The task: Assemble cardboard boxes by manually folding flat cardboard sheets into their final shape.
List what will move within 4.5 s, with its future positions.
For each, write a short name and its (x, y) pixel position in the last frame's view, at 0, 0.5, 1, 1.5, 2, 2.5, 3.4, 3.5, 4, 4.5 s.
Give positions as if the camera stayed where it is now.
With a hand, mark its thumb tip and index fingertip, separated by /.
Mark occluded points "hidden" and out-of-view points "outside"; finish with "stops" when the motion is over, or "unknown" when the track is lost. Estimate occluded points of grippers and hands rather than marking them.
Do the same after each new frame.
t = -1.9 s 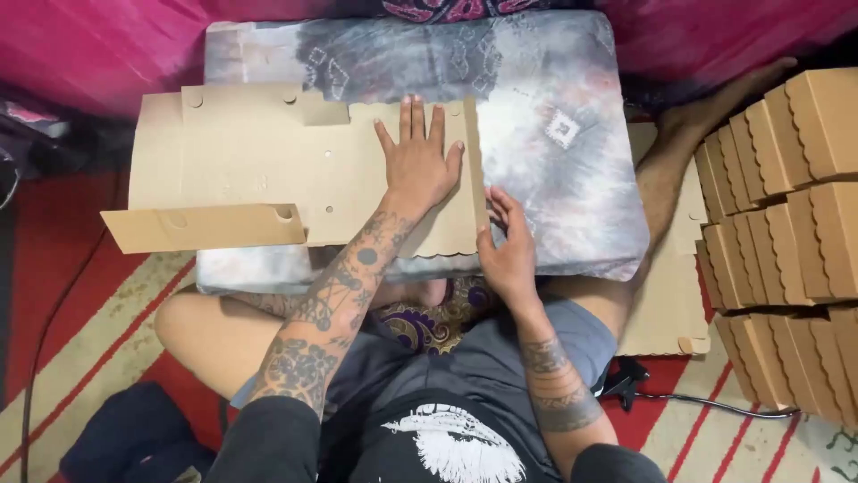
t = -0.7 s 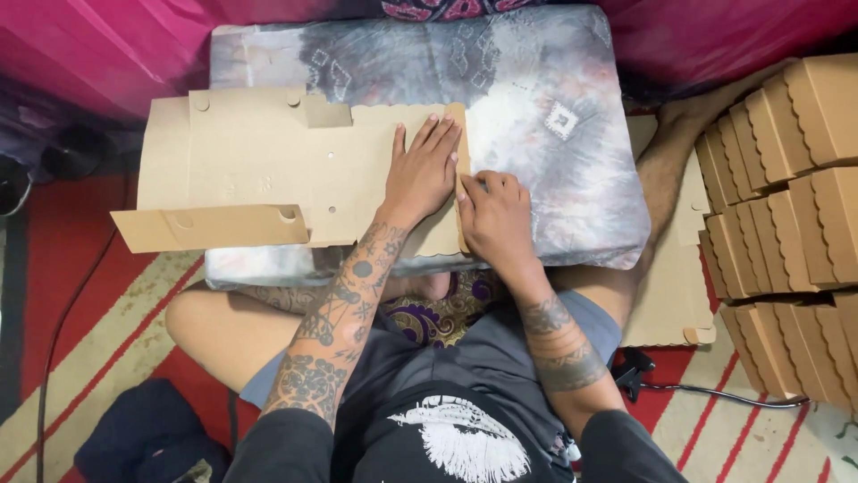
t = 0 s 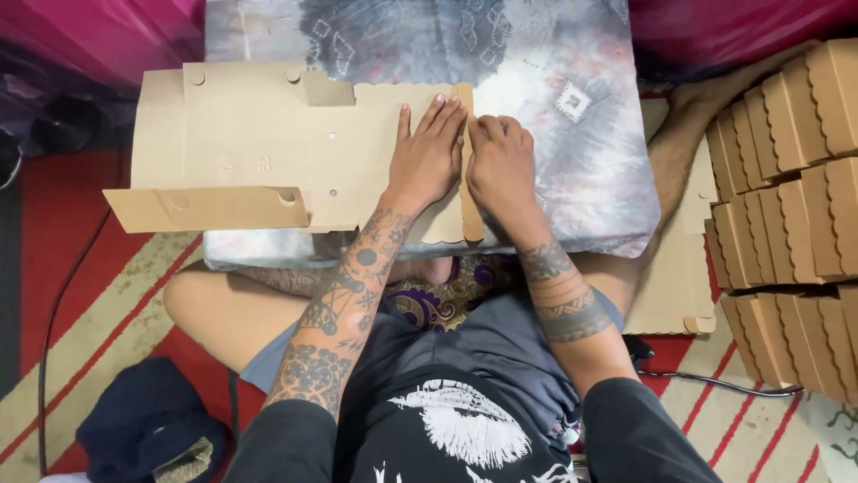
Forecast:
flat die-cut cardboard box blank: (316, 157) (319, 153) (317, 145) (315, 151) (333, 164) (338, 173) (332, 182) (332, 181) (329, 175) (325, 174)
left hand: (460, 137)/(463, 109) (462, 138)/(465, 109) (488, 158)/(468, 113) (464, 143)/(462, 116) (489, 171)/(488, 142) (489, 170)/(486, 141) (484, 175)/(480, 144) (484, 174)/(481, 145) (482, 180)/(483, 149) (431, 268)/(441, 225)
right hand: (479, 150)/(468, 126) (458, 203)/(475, 169) (442, 243)/(473, 205) (478, 176)/(477, 179) (495, 208)/(486, 222) (497, 197)/(491, 221) (493, 136)/(493, 156) (493, 141)/(493, 156) (494, 132)/(495, 151) (514, 129)/(500, 131)

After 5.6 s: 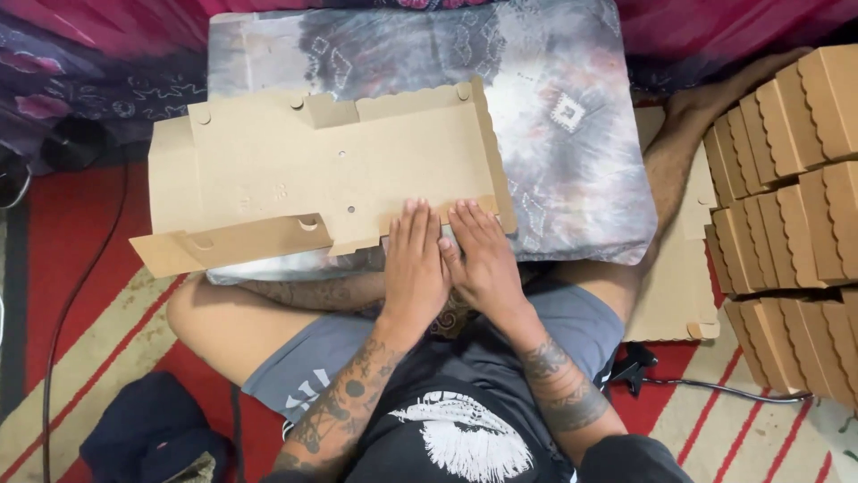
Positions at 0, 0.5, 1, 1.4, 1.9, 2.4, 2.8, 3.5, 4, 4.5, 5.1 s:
flat die-cut cardboard box blank: (331, 178) (333, 177) (335, 176) (331, 174) (329, 175) (341, 169) (337, 163) (436, 156) (441, 156) (442, 158) (434, 151)
left hand: (446, 244)/(437, 213) (443, 248)/(441, 218) (438, 244)/(440, 224) (441, 251)/(437, 219) (437, 246)/(437, 219) (368, 227)/(366, 207) (379, 225)/(373, 211) (473, 249)/(456, 208) (475, 248)/(466, 211) (472, 251)/(469, 214) (431, 225)/(398, 193)
right hand: (440, 242)/(449, 212) (448, 242)/(449, 223) (449, 253)/(446, 223) (443, 254)/(444, 219) (451, 254)/(445, 220) (455, 263)/(461, 217) (381, 263)/(383, 221) (474, 257)/(481, 210) (467, 266)/(473, 216) (468, 232)/(482, 197) (447, 210)/(477, 188)

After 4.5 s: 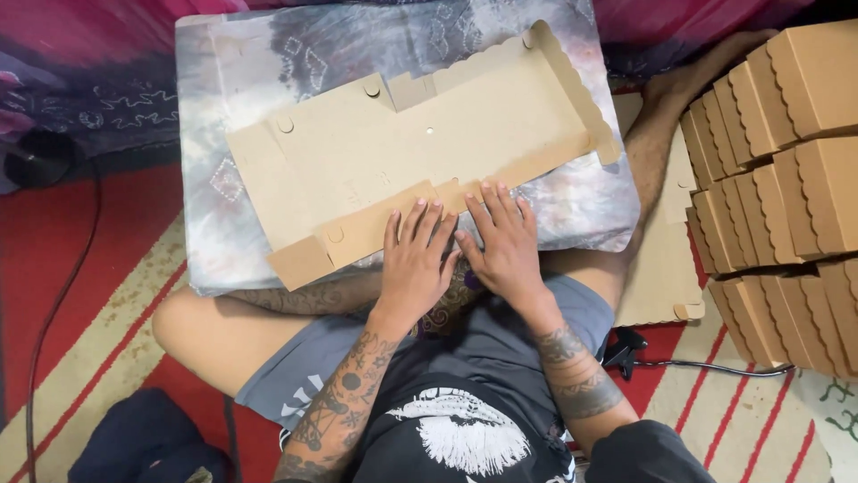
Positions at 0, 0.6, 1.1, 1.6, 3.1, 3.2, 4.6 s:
flat die-cut cardboard box blank: (425, 160) (417, 153) (417, 152) (415, 153) (400, 161) (400, 158) (328, 160)
left hand: (461, 252)/(455, 215) (417, 228)/(382, 197) (413, 229)/(382, 197) (406, 232)/(396, 218) (484, 234)/(473, 197) (490, 233)/(475, 193) (436, 230)/(433, 213)
right hand: (455, 233)/(468, 197) (433, 212)/(462, 189) (410, 241)/(414, 222) (413, 239)/(413, 219) (482, 217)/(477, 201) (488, 222)/(479, 198) (450, 235)/(454, 213)

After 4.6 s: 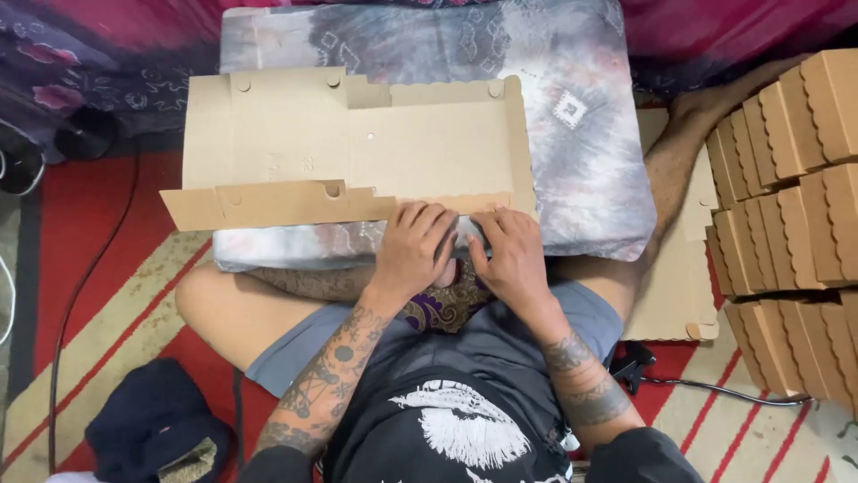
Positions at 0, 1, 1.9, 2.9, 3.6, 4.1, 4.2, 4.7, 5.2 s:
left hand: (457, 231)/(455, 213) (459, 244)/(456, 229) (488, 228)/(487, 217) (490, 254)/(483, 235) (491, 221)/(489, 186) (489, 220)/(487, 189) (490, 220)/(487, 189) (495, 220)/(487, 191) (498, 229)/(486, 196)
right hand: (470, 237)/(475, 216) (486, 232)/(491, 205) (493, 231)/(493, 214) (503, 205)/(489, 196) (487, 191)/(491, 178) (482, 175)/(491, 160) (479, 170)/(489, 152) (478, 144)/(491, 126) (477, 124)/(491, 98)

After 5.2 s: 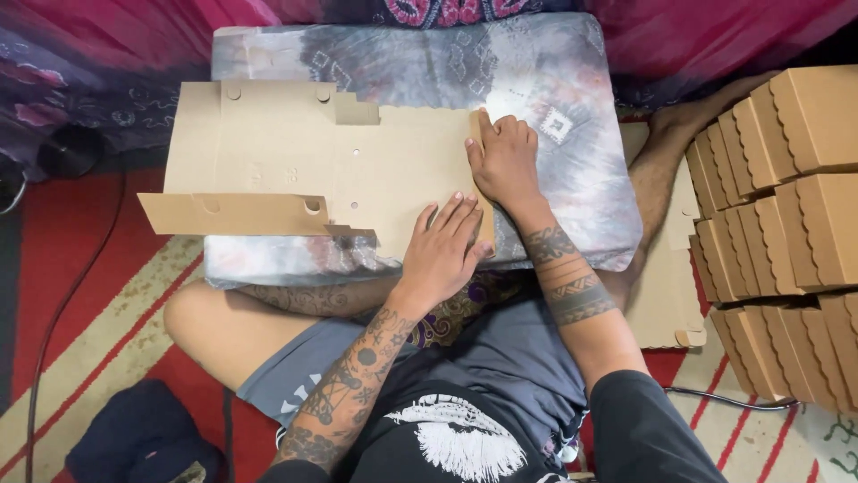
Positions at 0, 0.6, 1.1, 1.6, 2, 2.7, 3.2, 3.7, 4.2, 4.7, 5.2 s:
flat die-cut cardboard box blank: (335, 172) (338, 176) (642, 73) (475, 123) (495, 142) (531, 144) (528, 146) (531, 145) (529, 142) (531, 139) (533, 136)
left hand: (491, 243)/(479, 211) (464, 257)/(482, 222) (465, 225)/(429, 170) (409, 191)/(392, 177) (363, 186)/(315, 138) (411, 220)/(407, 197) (389, 211)/(373, 169) (430, 241)/(421, 212) (450, 243)/(435, 206) (457, 246)/(438, 203) (463, 239)/(438, 208)
right hand: (468, 140)/(481, 116) (458, 144)/(469, 124) (624, 202)/(638, 209) (493, 246)/(543, 225) (461, 233)/(464, 224) (452, 201)/(449, 194) unknown

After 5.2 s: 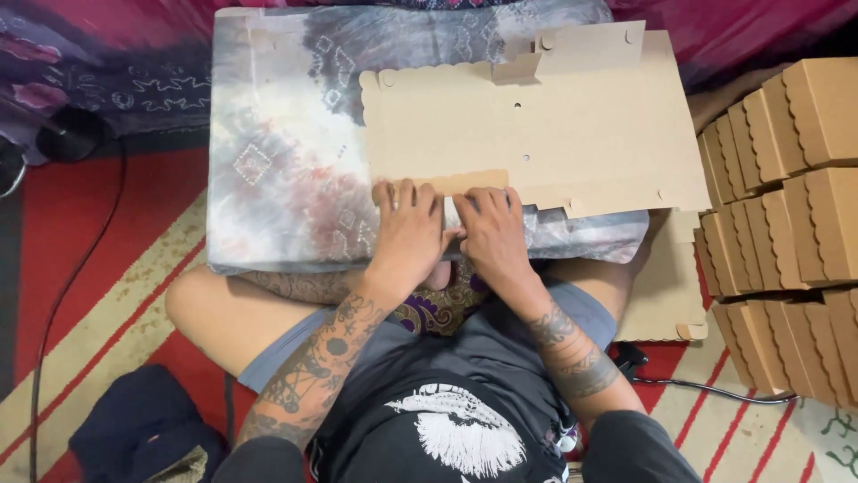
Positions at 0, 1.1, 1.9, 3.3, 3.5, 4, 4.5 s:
flat die-cut cardboard box blank: (534, 127) (481, 128) (488, 125) (507, 151) (519, 156) (458, 120) (418, 150)
left hand: (461, 232)/(436, 201) (474, 227)/(461, 187) (484, 224)/(466, 185) (345, 235)/(359, 180) (365, 224)/(366, 202) (209, 210)/(205, 209) (398, 261)/(395, 262)
right hand: (464, 224)/(457, 198) (477, 207)/(471, 187) (491, 201)/(490, 185) (494, 232)/(476, 233) (520, 212)/(510, 221) (722, 203)/(655, 18) (503, 294)/(505, 220)

